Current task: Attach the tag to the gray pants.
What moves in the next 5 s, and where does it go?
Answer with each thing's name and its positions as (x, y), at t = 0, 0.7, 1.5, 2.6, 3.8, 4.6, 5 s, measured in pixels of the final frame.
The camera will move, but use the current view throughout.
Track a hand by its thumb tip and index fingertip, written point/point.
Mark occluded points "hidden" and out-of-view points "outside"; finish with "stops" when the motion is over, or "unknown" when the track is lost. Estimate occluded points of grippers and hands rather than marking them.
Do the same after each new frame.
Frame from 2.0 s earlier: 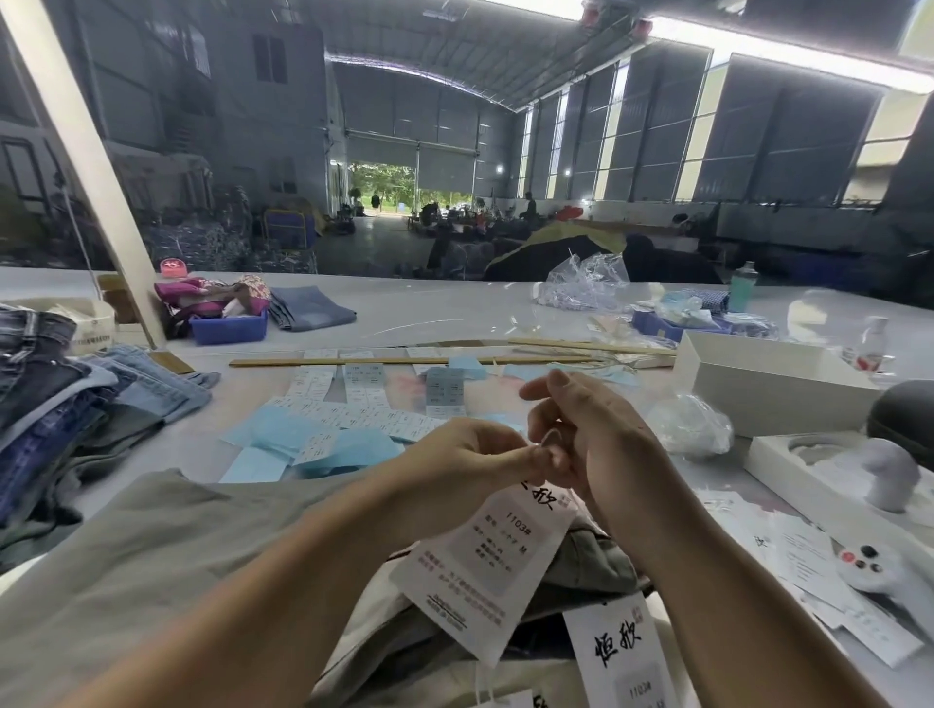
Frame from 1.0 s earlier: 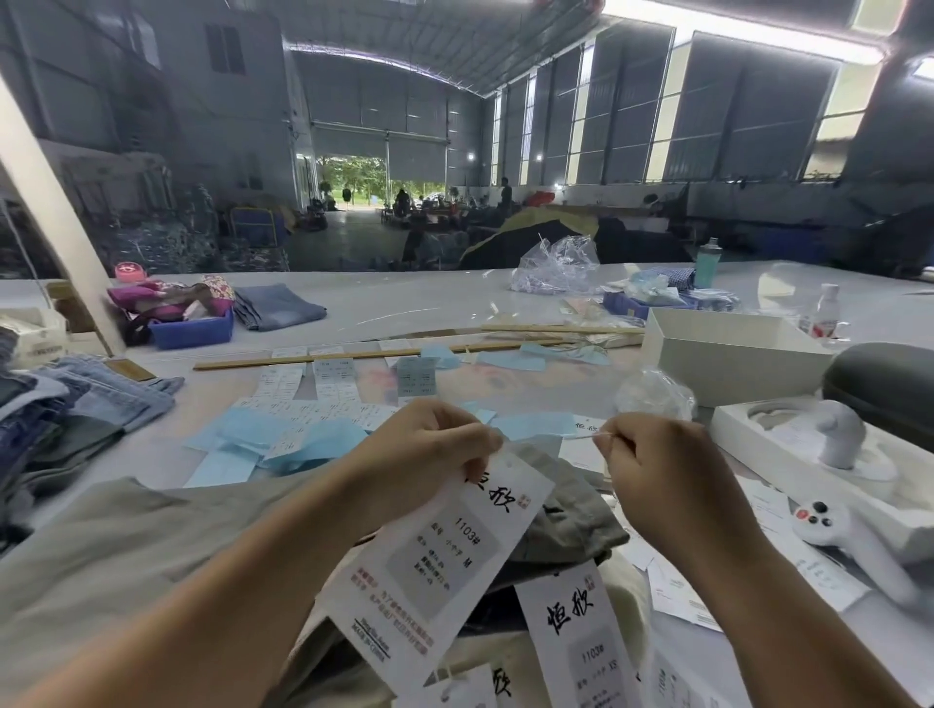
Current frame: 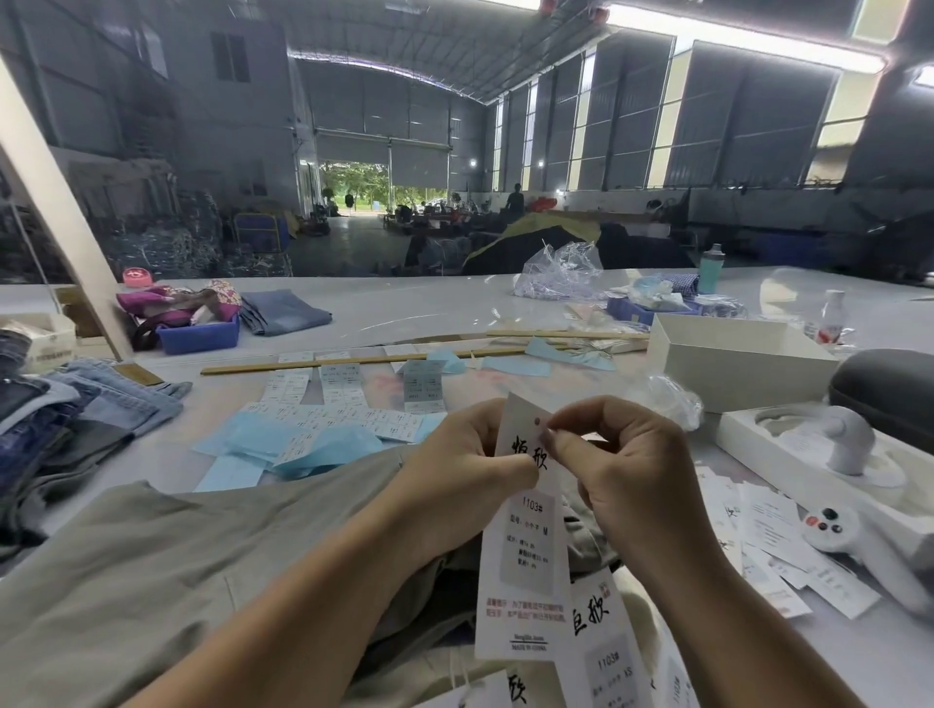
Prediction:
white printed hang tag: (524, 533) (580, 579) (503, 587) (639, 660) (586, 640) (613, 655) (602, 633)
thin white tag string: (566, 434) (569, 446) hidden (566, 531) hidden hidden (526, 466)
left hand: (531, 469)/(559, 443) (504, 469)/(549, 482) (554, 458)/(557, 482) (564, 540)/(549, 536) (534, 484)/(557, 483) (534, 500)/(553, 503) (509, 450)/(511, 462)
right hand: (546, 428)/(547, 436) (543, 444)/(535, 431) (546, 457)/(557, 491) (560, 540)/(568, 554) (536, 487)/(537, 522) (538, 507)/(521, 512) (559, 477)/(575, 509)

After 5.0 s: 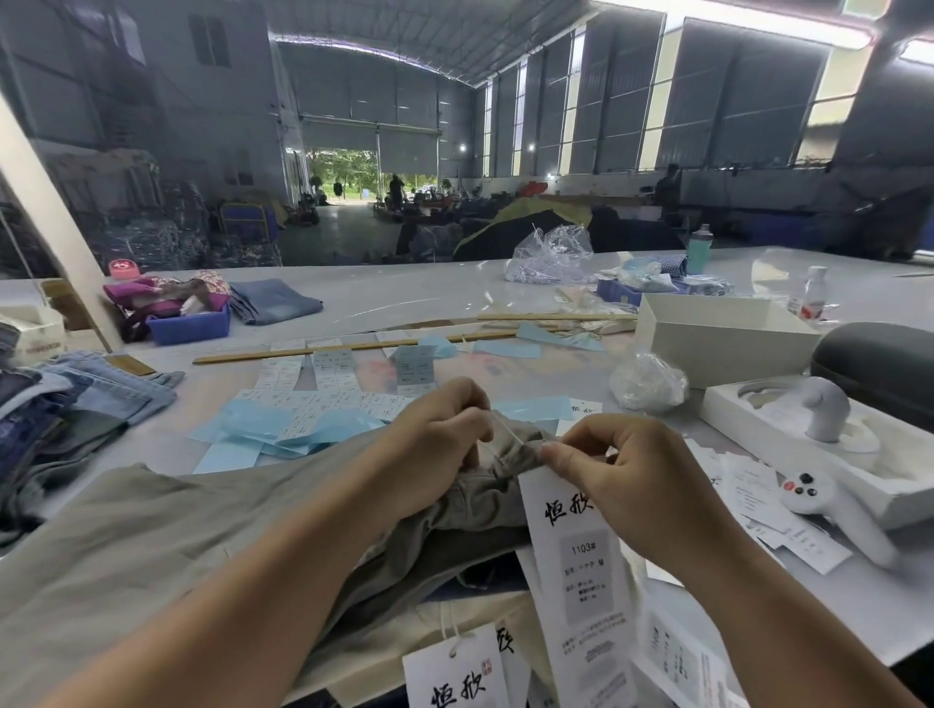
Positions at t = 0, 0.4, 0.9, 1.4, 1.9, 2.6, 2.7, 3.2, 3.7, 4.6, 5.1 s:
white printed hang tag: (581, 581) (546, 557) (570, 566) (576, 577) (580, 572) (575, 579) (575, 581) (582, 577) (585, 579) (589, 583) (580, 584)
thin white tag string: (509, 432) (517, 411) (570, 453) (563, 447) (558, 448) (557, 462) (557, 462) (548, 455) (539, 465) (541, 469) (544, 474)
left hand: (494, 417)/(495, 429) (496, 390)/(503, 398) (520, 389)/(530, 401) (553, 405)/(552, 410) (562, 427)/(560, 428) (553, 418)/(567, 411) (548, 423)/(568, 416) (549, 427)/(560, 420) (537, 437)/(555, 429) (541, 451)/(558, 442) (546, 459)/(529, 414)
right hand: (541, 441)/(556, 471) (581, 472)/(560, 470) (589, 450)/(601, 451) (592, 436)/(583, 423) (585, 456)/(574, 435) (580, 441)/(563, 429) (582, 440)/(564, 426) (567, 442)/(555, 424) (554, 446)/(546, 433) (558, 453)/(547, 443) (560, 463)/(553, 460)

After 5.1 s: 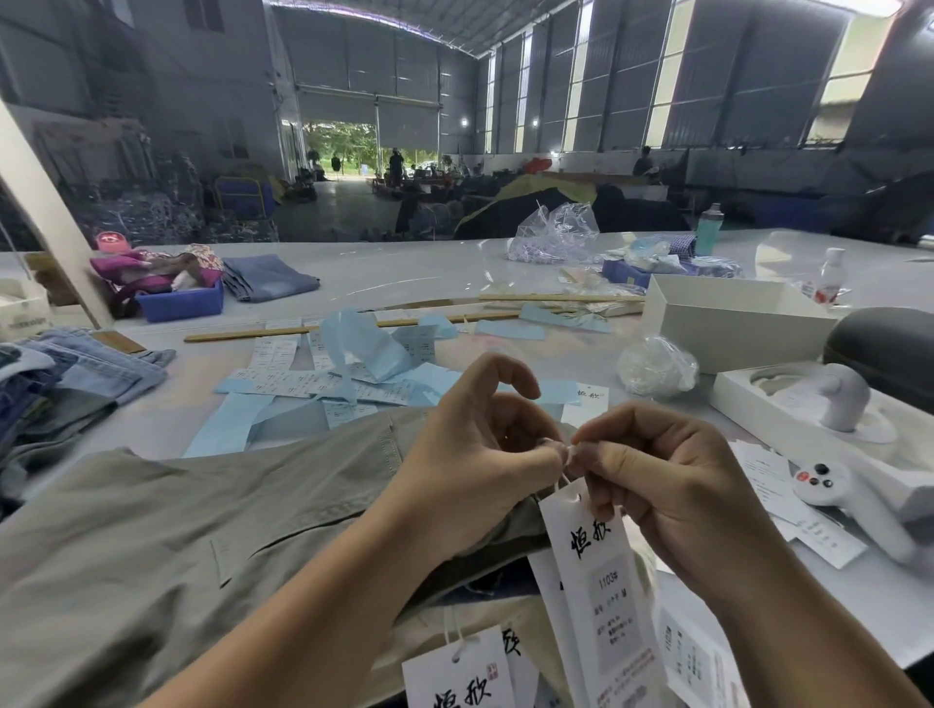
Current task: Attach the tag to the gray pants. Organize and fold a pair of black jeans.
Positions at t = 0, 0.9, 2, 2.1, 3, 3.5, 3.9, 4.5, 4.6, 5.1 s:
white printed hang tag: (604, 599) (601, 587) hidden hidden hidden hidden (604, 563) stops
black jeans with embroidered pocket: hidden outside outside outside outside outside (174, 432) (114, 590) (110, 583) (262, 573)
left hand: (563, 453)/(544, 404) (559, 429)/(545, 410) outside outside outside outside (181, 472)/(148, 347) (293, 643)/(315, 557) (320, 697)/(307, 568) (395, 413)/(359, 452)
right hand: (578, 459)/(571, 455) (556, 442)/(553, 456) outside outside outside (21, 309)/(60, 270) (259, 345)/(325, 292) (415, 338)/(442, 253) (397, 369)/(408, 306) (463, 403)/(497, 389)

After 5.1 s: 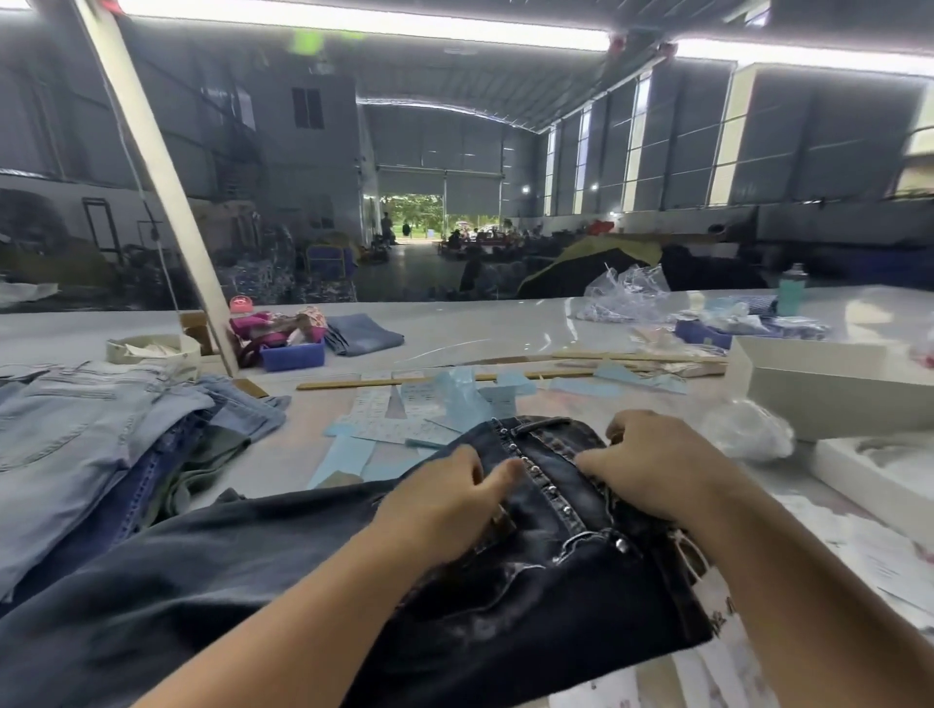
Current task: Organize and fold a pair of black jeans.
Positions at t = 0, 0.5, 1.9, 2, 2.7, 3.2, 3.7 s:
black jeans with embroidered pocket: (409, 591) (419, 582) (415, 579) (400, 582) (400, 582) (414, 566) (404, 551)
left hand: (525, 459)/(487, 493) (495, 480)/(472, 453) (491, 500)/(490, 490) (481, 507)/(470, 481) (500, 529)/(528, 532) (572, 489)/(552, 513) (542, 466)/(527, 478)
right hand: (579, 454)/(606, 444) (593, 475)/(621, 471) (525, 514)/(512, 523) (543, 499)/(512, 469) (551, 488)/(558, 456) (560, 484)/(579, 477) (556, 489)/(574, 494)

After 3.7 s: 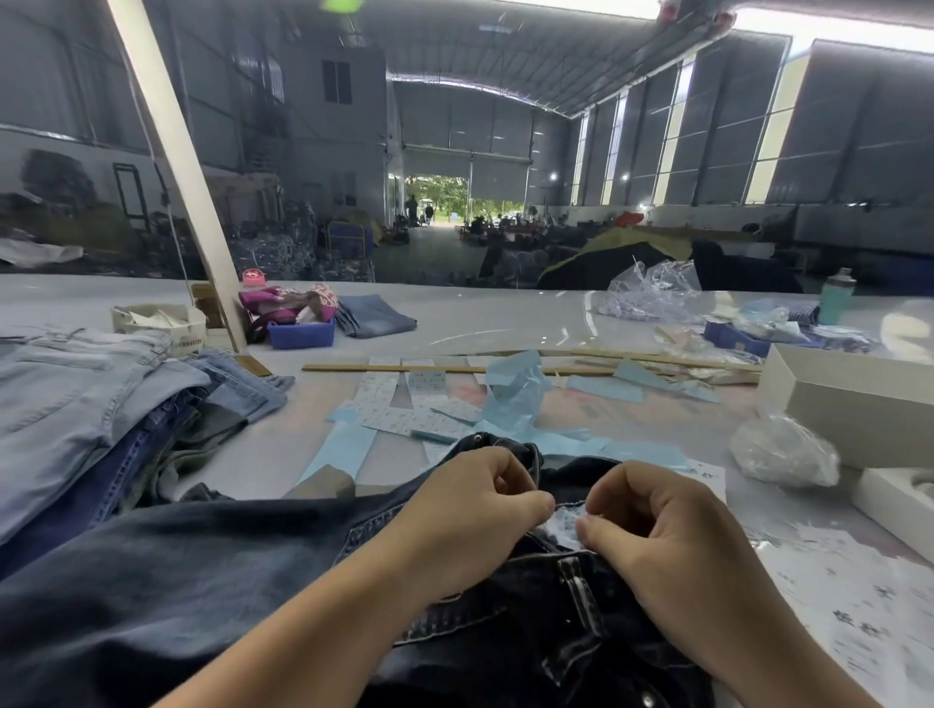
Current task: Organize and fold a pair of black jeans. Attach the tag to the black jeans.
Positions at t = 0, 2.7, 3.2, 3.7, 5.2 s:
black jeans with embroidered pocket: (372, 599) hidden hidden hidden (383, 544)
blue-backed strip of label stickers: (358, 426) (361, 418) (366, 422) (356, 430) (370, 449)
left hand: (553, 490)/(534, 503) (374, 437)/(367, 450) (365, 461)/(376, 459) (297, 410)/(332, 426) (383, 493)/(375, 460)
right hand: (568, 521)/(591, 532) (369, 458)/(372, 449) (376, 463)/(380, 446) (381, 465)/(366, 465) (389, 466)/(383, 447)

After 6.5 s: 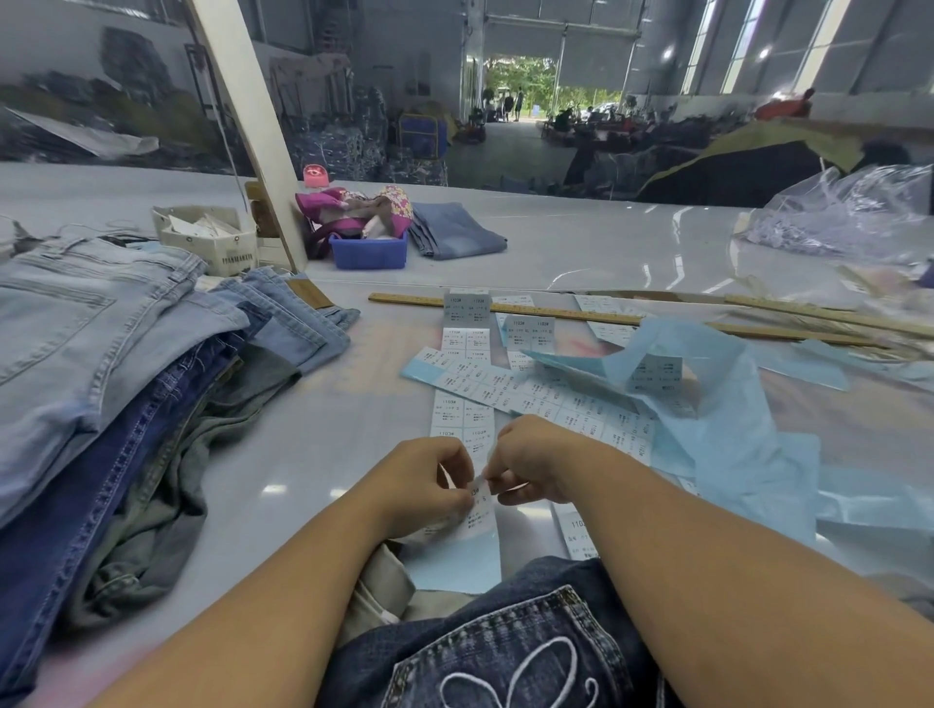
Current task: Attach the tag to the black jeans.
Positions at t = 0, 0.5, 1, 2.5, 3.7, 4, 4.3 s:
blue-backed strip of label stickers: (463, 460) (468, 430) (491, 442) stops
small white label sticker: (470, 504) (468, 463) (465, 425) outside outside stops
left hand: (470, 494)/(469, 485) (446, 457)/(451, 445) (439, 423)/(435, 398) outside outside outside outside
right hand: (494, 473)/(487, 467) (516, 477)/(510, 483) (515, 456)/(499, 446) outside outside outside outside

